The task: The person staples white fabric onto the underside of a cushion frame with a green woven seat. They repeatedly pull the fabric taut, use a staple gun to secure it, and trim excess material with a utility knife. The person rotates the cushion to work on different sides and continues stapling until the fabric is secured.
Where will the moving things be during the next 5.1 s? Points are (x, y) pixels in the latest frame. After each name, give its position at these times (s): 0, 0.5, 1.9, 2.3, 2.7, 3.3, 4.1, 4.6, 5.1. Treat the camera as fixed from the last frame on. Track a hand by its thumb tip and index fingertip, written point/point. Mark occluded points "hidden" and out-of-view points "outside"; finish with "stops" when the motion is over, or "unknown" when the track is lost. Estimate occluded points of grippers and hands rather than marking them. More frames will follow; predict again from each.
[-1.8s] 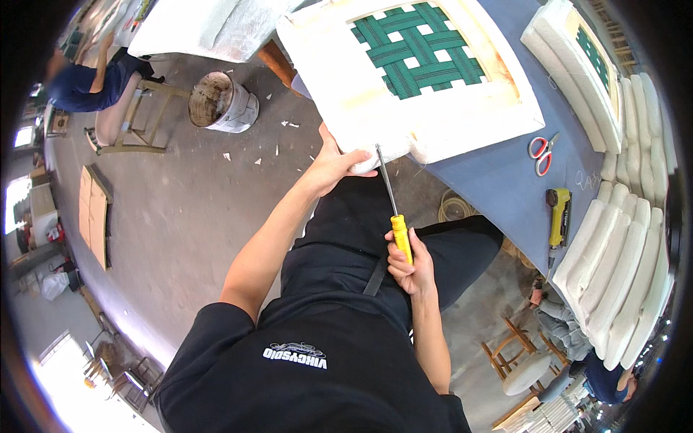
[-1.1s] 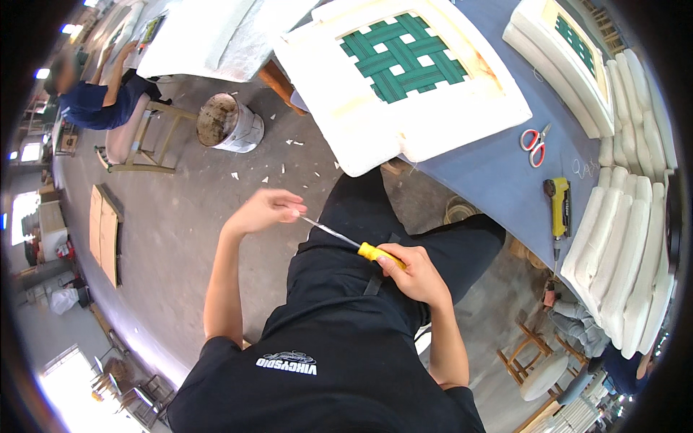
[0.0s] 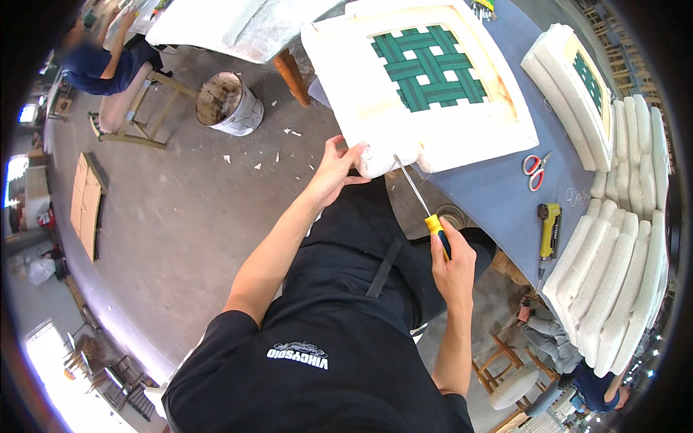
white cushion frame with green webbing: (420, 87) (412, 87) (416, 88) (420, 87) (423, 87) (428, 87) (425, 87) (436, 83) (537, 89)
yellow-handled screwdriver: (431, 220) (433, 210) (426, 218) (417, 225) (417, 219) (400, 219) (485, 212) (528, 175) (528, 175)
left hand: (361, 142)/(347, 136) (357, 129)/(354, 129) (388, 159)/(357, 130) (384, 154)/(352, 133) (386, 155)/(353, 133) (379, 155)/(344, 129) (289, 172)/(286, 156) (355, 98)/(367, 103) (573, 59)/(577, 41)
right hand: (432, 235)/(441, 216) (435, 232)/(441, 205) (439, 225)/(425, 218) (421, 237)/(424, 220) (420, 230)/(420, 216) (411, 223)/(389, 236) (496, 217)/(474, 214) (444, 184)/(443, 170) (500, 106)/(518, 85)

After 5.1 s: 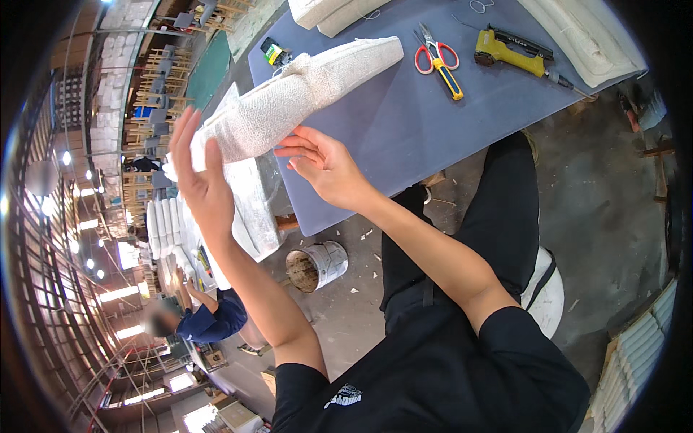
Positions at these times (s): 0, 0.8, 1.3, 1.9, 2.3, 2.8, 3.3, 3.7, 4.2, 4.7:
white cushion frame with green webbing: (292, 95) (346, 134) (337, 141) (336, 141) (339, 143) (338, 151) (344, 154) stops
yellow pneumatic staple gun: (511, 54) (511, 54) (511, 54) (511, 54) (508, 51) (518, 96) (432, 214) (433, 219) (458, 202) (433, 219)
left hand: (212, 136)/(203, 117) (390, 215)/(383, 213) (390, 202)/(382, 207) (389, 202)/(386, 207) (394, 202)/(392, 204) (398, 201)/(394, 202) (400, 201)/(396, 202) (400, 201)/(397, 203) (400, 211)/(394, 213) (401, 207)/(398, 208)
right hand: (292, 159)/(282, 127) (407, 199)/(395, 189) (408, 198)/(398, 193) (446, 148)/(440, 149) (507, 64)/(484, 29) (515, 111)/(509, 87) (437, 229)/(406, 186) (437, 235)/(407, 186) (458, 221)/(429, 173) (438, 237)/(410, 190)

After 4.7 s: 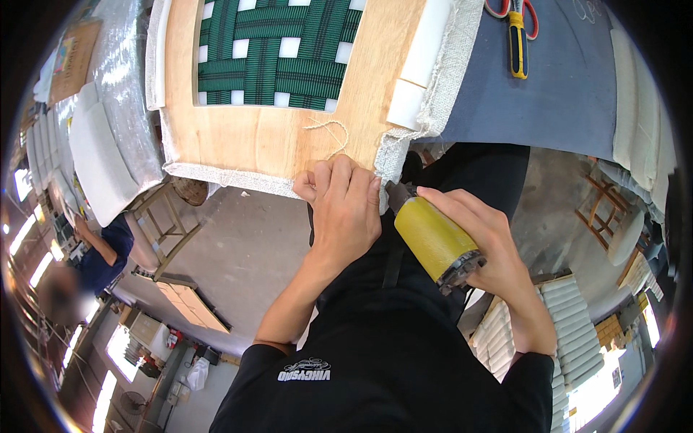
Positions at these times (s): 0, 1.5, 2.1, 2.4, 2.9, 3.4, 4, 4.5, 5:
yellow-handled screwdriver: (515, 19) (515, 19) (515, 19) (515, 19) (515, 19) (512, 19) (469, 227) (469, 221) (463, 220)
yellow pneumatic staple gun: (436, 238) (428, 244) (452, 254) (444, 248) (591, 86) (573, 45) stops
left hand: (377, 182)/(371, 181) (376, 188)/(371, 189) (367, 197)/(360, 194) (365, 192)/(360, 190) (370, 194)/(370, 184) (373, 194)/(374, 186) (371, 179)/(367, 178) stops
right hand: (431, 258)/(421, 188) (419, 267)/(411, 194) (446, 272)/(447, 212) (439, 268)/(439, 210) (579, 97)/(590, 67) (513, 42)/(529, 39) (477, 234)/(486, 220) (480, 225)/(484, 216) (477, 223)/(475, 224)

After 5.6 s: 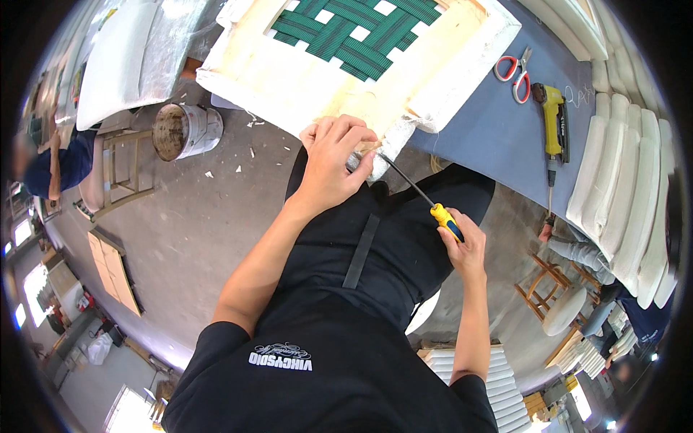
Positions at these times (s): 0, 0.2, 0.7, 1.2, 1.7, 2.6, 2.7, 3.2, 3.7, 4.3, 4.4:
white cushion frame with green webbing: (357, 52) (357, 51) (358, 52) (363, 48) (363, 50) (369, 46) stops
yellow-handled screwdriver: (436, 209) (434, 208) (435, 206) (436, 203) (444, 201) (442, 219) (440, 217) (435, 223) (438, 219) (460, 225) (459, 223)
right hand: (438, 227)/(448, 211) (435, 226)/(443, 211) (436, 223)/(442, 209) (437, 220)/(444, 204) (442, 215)/(456, 197) (434, 234)/(434, 213) (429, 235)/(436, 212) (423, 235)/(418, 210) (420, 228)/(426, 202) (448, 229)/(431, 219) (447, 228)/(431, 217)

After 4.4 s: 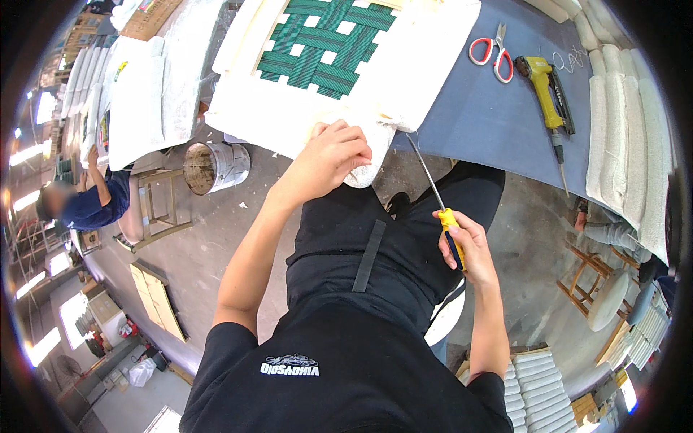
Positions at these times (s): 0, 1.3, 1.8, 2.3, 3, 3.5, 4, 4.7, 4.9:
white cushion frame with green webbing: (336, 65) (336, 62) (341, 56) (338, 59) (342, 53) (340, 55) stops
yellow-handled screwdriver: (445, 213) (489, 37) stops
left hand: (363, 163)/(362, 159) (356, 166)/(354, 155) (364, 169)/(349, 146) (365, 187)/(354, 122) (378, 158)/(369, 96) (377, 157)/(369, 100) (383, 128)/(372, 67) (358, 167)/(349, 159) (354, 170)/(349, 160)
right hand: (449, 224)/(433, 215) (500, 87)/(516, 64) (392, 160)/(392, 152) (379, 136)/(382, 148) (384, 123)/(416, 97) (401, 119)/(418, 100) (448, 129)/(450, 120) (382, 172)/(380, 167) (373, 177)/(376, 172)

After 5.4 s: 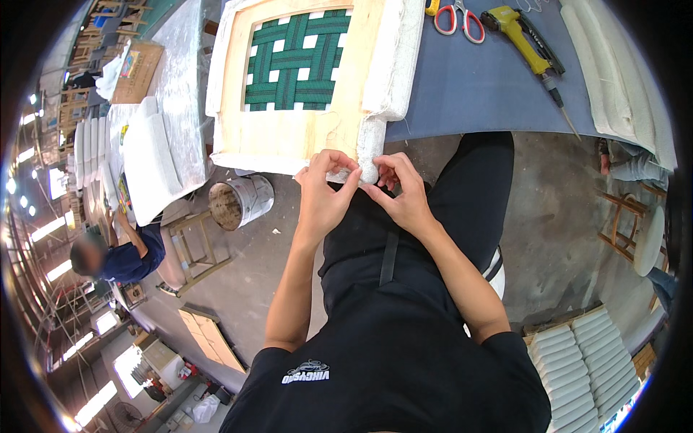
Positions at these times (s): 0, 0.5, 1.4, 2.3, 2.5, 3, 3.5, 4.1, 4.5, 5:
white cushion frame with green webbing: (310, 74) (315, 73) (305, 77) (305, 93) (301, 91) (306, 82) (301, 81) (305, 81) (313, 73) (310, 73)
yellow-handled screwdriver: (432, 6) (432, 6) outside (399, 212) (367, 197) (371, 181) (479, 103) (427, 27) stops
left hand: (359, 173)/(350, 162) (360, 175)/(350, 165) (360, 193)/(361, 178) (307, 141)/(302, 121) (310, 145)/(304, 124) (308, 139)/(298, 120) (366, 191)/(365, 165) (365, 189)/(364, 165) (365, 182)/(356, 163) (358, 167)/(350, 165)
right hand: (364, 187)/(374, 161) (366, 191)/(369, 167) outside (409, 187)/(433, 162) (381, 189)/(382, 162) (381, 185)/(392, 154) (469, 94)/(472, 94) (437, 59)/(443, 40) (460, 90)/(459, 81) (458, 92)/(456, 86)

